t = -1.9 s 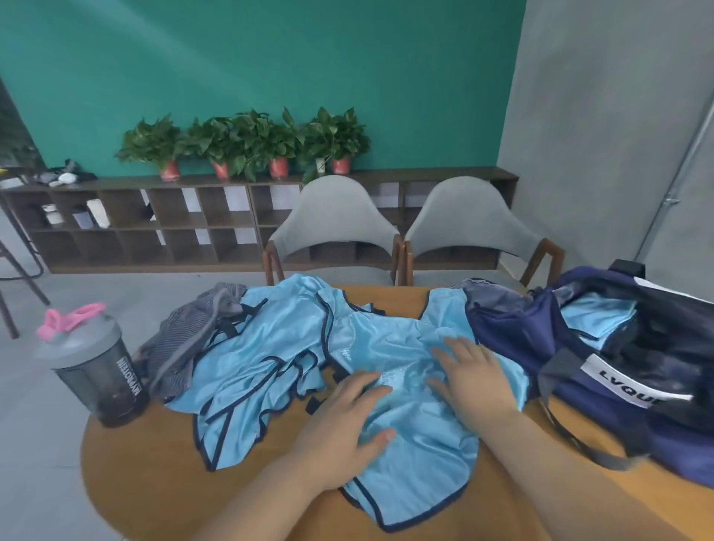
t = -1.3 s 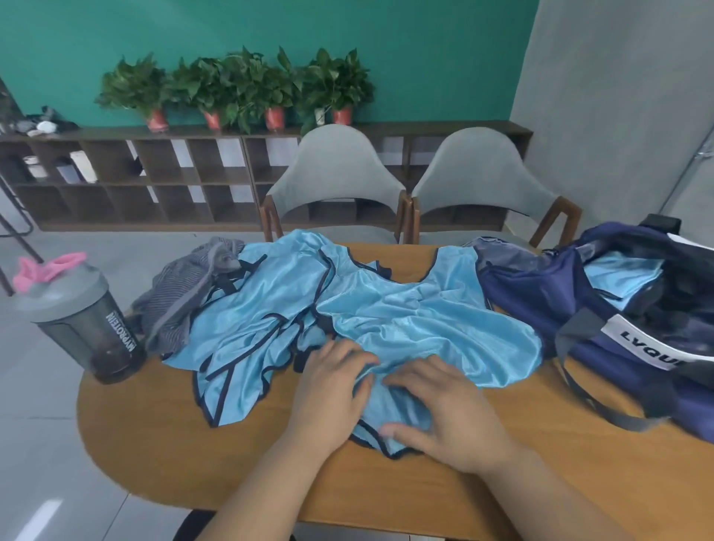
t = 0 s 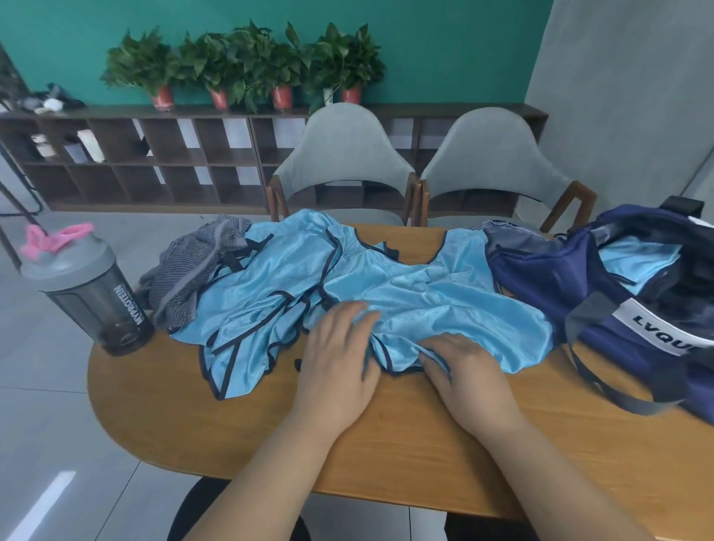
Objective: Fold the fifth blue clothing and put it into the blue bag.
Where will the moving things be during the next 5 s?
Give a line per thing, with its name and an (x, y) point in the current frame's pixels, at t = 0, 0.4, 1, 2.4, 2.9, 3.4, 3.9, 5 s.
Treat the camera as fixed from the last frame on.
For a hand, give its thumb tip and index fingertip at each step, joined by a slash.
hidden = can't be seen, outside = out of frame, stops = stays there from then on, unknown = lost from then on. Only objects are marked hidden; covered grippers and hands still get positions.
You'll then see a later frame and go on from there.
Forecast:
light blue sports bib with dark trim: (424, 309) (426, 310) (415, 315) (400, 311) (405, 312) (407, 311) (397, 286) (441, 153)
left hand: (371, 354)/(377, 314) (386, 375)/(401, 347) (344, 323)/(337, 335) (301, 297)/(290, 292) (295, 295)/(285, 293) (300, 298)/(299, 296) (271, 226)/(281, 219) (232, 18)/(230, 16)
right hand: (422, 357)/(416, 350) (416, 359)/(410, 353) (457, 346)/(452, 322) (484, 320)/(484, 320) (516, 315)/(517, 306) (494, 325)/(501, 304) (511, 269)/(506, 252) outside

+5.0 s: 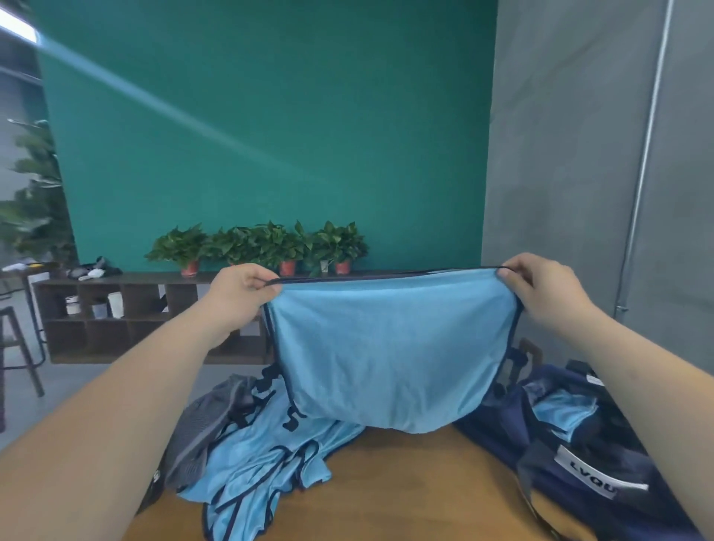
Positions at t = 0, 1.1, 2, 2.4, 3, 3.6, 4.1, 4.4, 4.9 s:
light blue sports bib with dark trim: (390, 348) (406, 373) (385, 357) (375, 232) (374, 423) (376, 427) stops
left hand: (280, 284)/(279, 281) (281, 262)/(280, 259) (280, 236)/(279, 237) (274, 163)/(276, 158) (285, 460)/(287, 457) (295, 479)/(293, 477) (283, 471)/(281, 474) (282, 475)/(279, 479) (275, 471)/(273, 462)
right hand: (501, 271)/(501, 277) (496, 237)/(500, 250) (480, 234)/(479, 238) (504, 168)/(500, 169) (473, 476)/(472, 471) (477, 483)/(474, 473) (473, 484)/(467, 473) (478, 497)/(468, 479) (507, 477)/(500, 472)

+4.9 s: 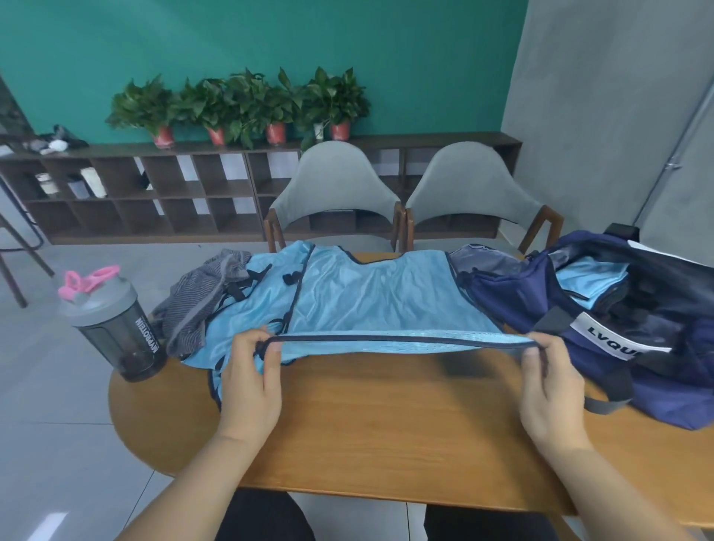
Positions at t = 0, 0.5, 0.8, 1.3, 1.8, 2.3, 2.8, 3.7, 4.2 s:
light blue sports bib with dark trim: (385, 303) (400, 358) (398, 365) (406, 404) (402, 391) (409, 410) (404, 398) (406, 386) (399, 389)
left hand: (273, 346)/(269, 337) (281, 323)/(273, 334) (307, 343)/(303, 325) (284, 352)/(294, 342) (308, 353)/(315, 344) (305, 350)/(315, 326) (314, 344)/(308, 311) (361, 347)/(341, 318) (358, 389)/(341, 352)
right hand: (530, 347)/(523, 342) (530, 328)/(529, 323) (488, 349)/(492, 333) (516, 357)/(501, 353) (494, 355)/(487, 343) (514, 346)/(499, 328) (509, 353)/(495, 326) (445, 344)/(458, 323) (427, 387)/(441, 357)

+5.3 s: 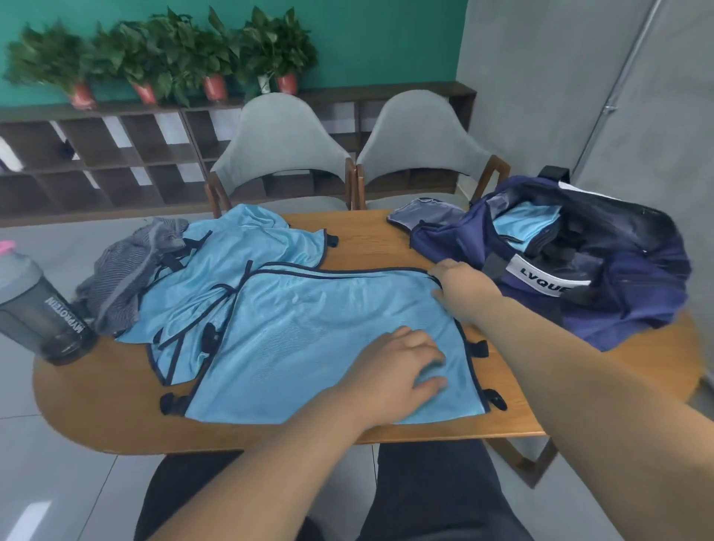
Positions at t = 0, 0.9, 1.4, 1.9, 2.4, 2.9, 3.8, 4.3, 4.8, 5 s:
light blue sports bib with dark trim: (340, 344) (345, 343) (332, 351) (329, 365) (343, 360) (367, 340) (366, 330) (376, 326) (373, 330) (369, 330)
left hand: (445, 377)/(442, 356) (476, 387)/(493, 365) (378, 330)/(364, 311) (250, 385)/(233, 374) (251, 333)/(235, 325) (283, 300)/(292, 287) (284, 348)/(287, 319) (356, 320)/(341, 285) (351, 334)/(330, 293) (349, 333)/(333, 291)
right hand: (436, 291)/(433, 273) (445, 275)/(455, 264) (408, 232)/(407, 222) (312, 279)/(310, 273) (373, 305)/(370, 294) (381, 316)/(381, 296) (324, 322)/(319, 299) (391, 311)/(385, 286) (398, 317)/(402, 289) (398, 319)/(404, 289)

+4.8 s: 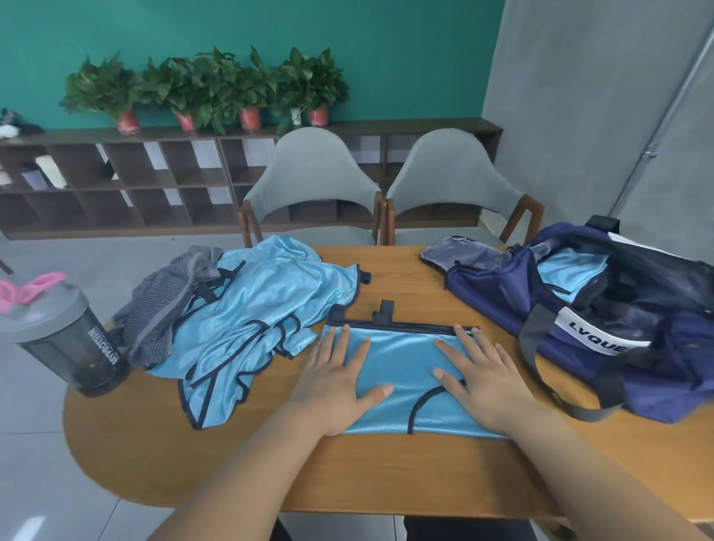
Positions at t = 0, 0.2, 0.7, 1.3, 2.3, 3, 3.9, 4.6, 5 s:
light blue sports bib with dark trim: (411, 379) (407, 380) (412, 385) (407, 384) (417, 380) (394, 392) (396, 371) stops
left hand: (389, 384)/(366, 335) (388, 383)/(369, 334) (408, 393)/(400, 347) (507, 498)/(480, 435) (502, 457)/(507, 451) (343, 390)/(357, 380) (353, 366)/(359, 338) (364, 337)/(369, 316) (386, 367)/(374, 331)
right hand: (439, 368)/(440, 335) (439, 370)/(443, 336) (450, 380)/(459, 350) (476, 373)/(473, 344) (501, 350)/(504, 339) (384, 317)/(386, 311) (372, 417)/(375, 377) (398, 367)/(400, 345) (391, 384)/(392, 349)

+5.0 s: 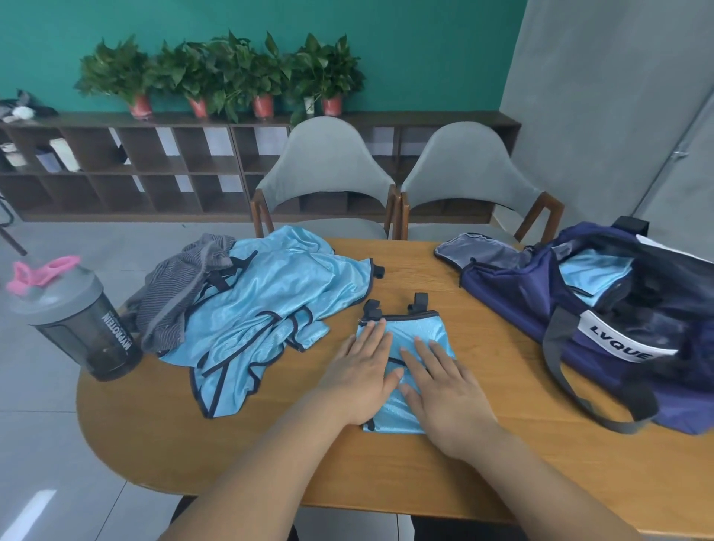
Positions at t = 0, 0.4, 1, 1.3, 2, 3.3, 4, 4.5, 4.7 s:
left hand: (400, 365)/(388, 328) (380, 386)/(389, 353) (371, 400)/(376, 387) (382, 416)/(378, 389) (368, 390)/(368, 375) (361, 344)/(372, 328) (394, 371)/(385, 332) (386, 361)/(387, 323) (382, 362)/(387, 332)
right hand: (405, 382)/(405, 346) (431, 406)/(427, 356) (434, 413)/(431, 381) (442, 403)/(440, 397) (450, 393)/(448, 383) (437, 349)/(429, 340) (403, 365)/(406, 329) (404, 355)/(408, 324) (402, 347)/(393, 329)

